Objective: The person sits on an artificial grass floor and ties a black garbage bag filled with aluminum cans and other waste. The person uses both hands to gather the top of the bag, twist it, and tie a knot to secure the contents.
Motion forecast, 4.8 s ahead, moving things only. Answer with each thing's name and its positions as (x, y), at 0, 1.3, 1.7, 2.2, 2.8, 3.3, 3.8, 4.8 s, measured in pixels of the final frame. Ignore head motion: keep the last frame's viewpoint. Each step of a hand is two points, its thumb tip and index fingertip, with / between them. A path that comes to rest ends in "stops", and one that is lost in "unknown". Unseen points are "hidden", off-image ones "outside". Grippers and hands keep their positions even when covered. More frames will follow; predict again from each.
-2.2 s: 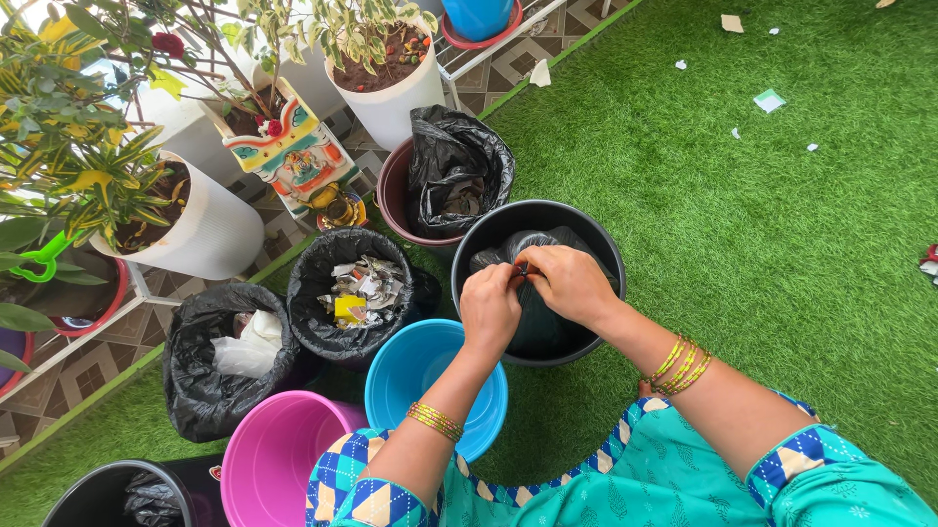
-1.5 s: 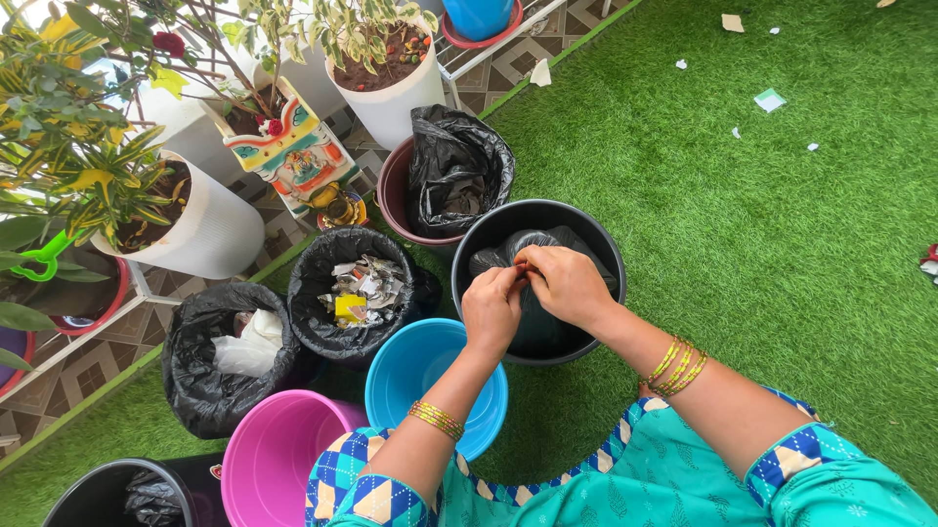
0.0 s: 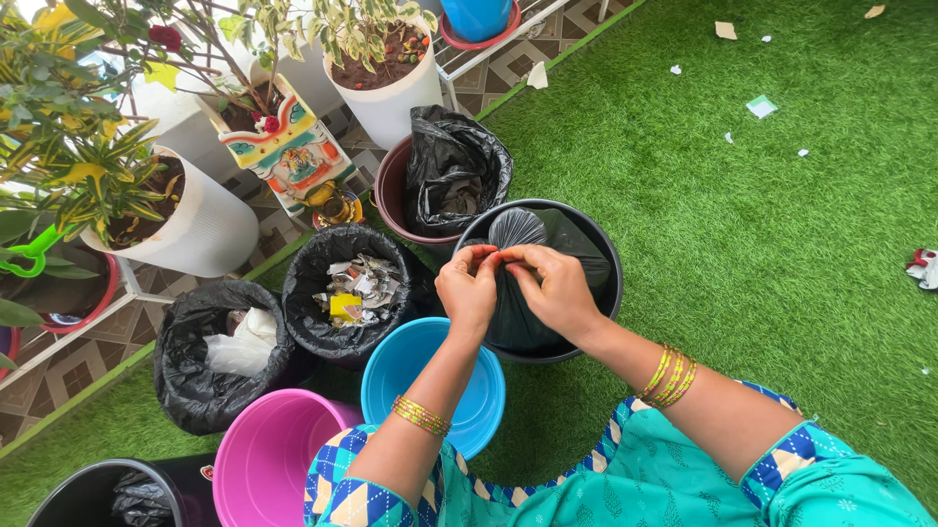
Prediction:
left hand: (492, 253)/(492, 249) (533, 311)/(533, 307) (517, 292)/(518, 290) (511, 268)/(512, 263) (511, 271)/(509, 272) stops
right hand: (513, 266)/(502, 252) (537, 321)/(513, 278) (522, 300)/(518, 275) (519, 280)/(518, 258) (518, 280)/(525, 268) (517, 287)/(514, 265) (511, 284)/(515, 254) (521, 282)/(525, 272)

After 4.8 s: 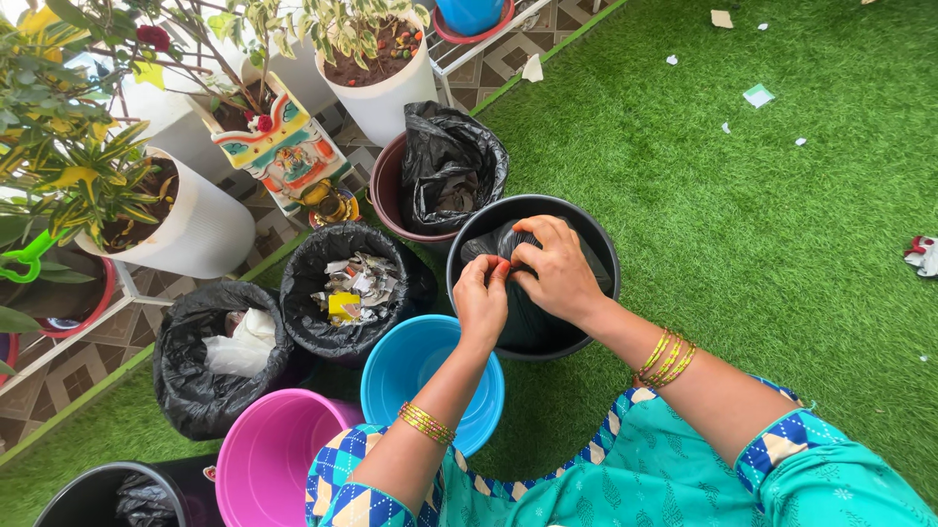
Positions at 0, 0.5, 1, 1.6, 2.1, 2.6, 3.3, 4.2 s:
filled black garbage bag: (531, 284) (531, 283) (531, 284) (533, 285) (532, 284) (535, 282) (544, 261) (527, 222)
left hand: (503, 263)/(501, 264) (504, 262)/(500, 264) (510, 283)/(502, 263) (510, 276)/(506, 270) (517, 271)/(512, 270) (507, 266)/(506, 250) (504, 249)/(500, 246) (435, 222)/(430, 206)
right hand: (519, 275)/(523, 265) (517, 276)/(522, 268) (516, 272)/(523, 266) (523, 276)/(526, 269) (523, 273)/(527, 266) (516, 264)/(522, 257) (498, 282)/(493, 290) (595, 222)/(554, 248)

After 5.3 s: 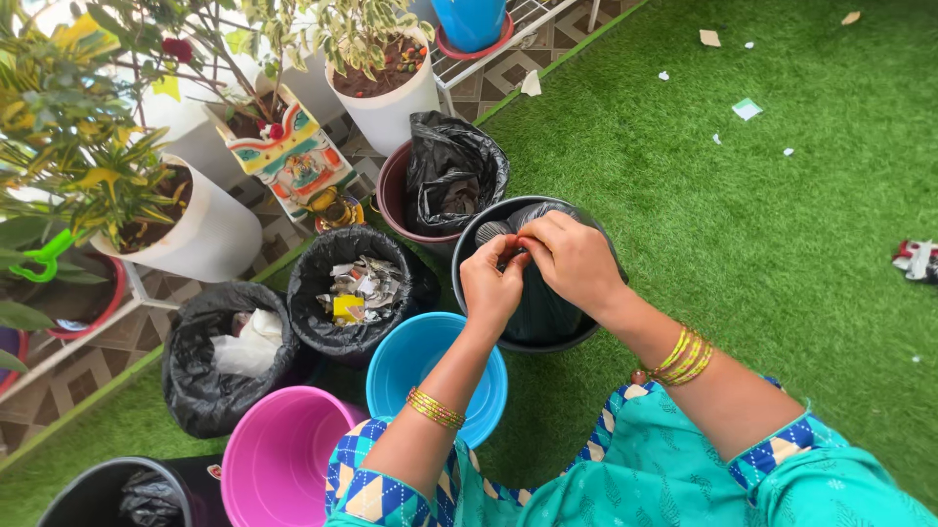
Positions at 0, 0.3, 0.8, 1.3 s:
left hand: (524, 253)/(520, 241) (535, 269)/(536, 254) (531, 269)/(537, 264) (512, 252)/(510, 249)
right hand: (527, 241)/(526, 236) (537, 238)/(537, 233) (525, 256)/(533, 254) (512, 284)/(517, 268)

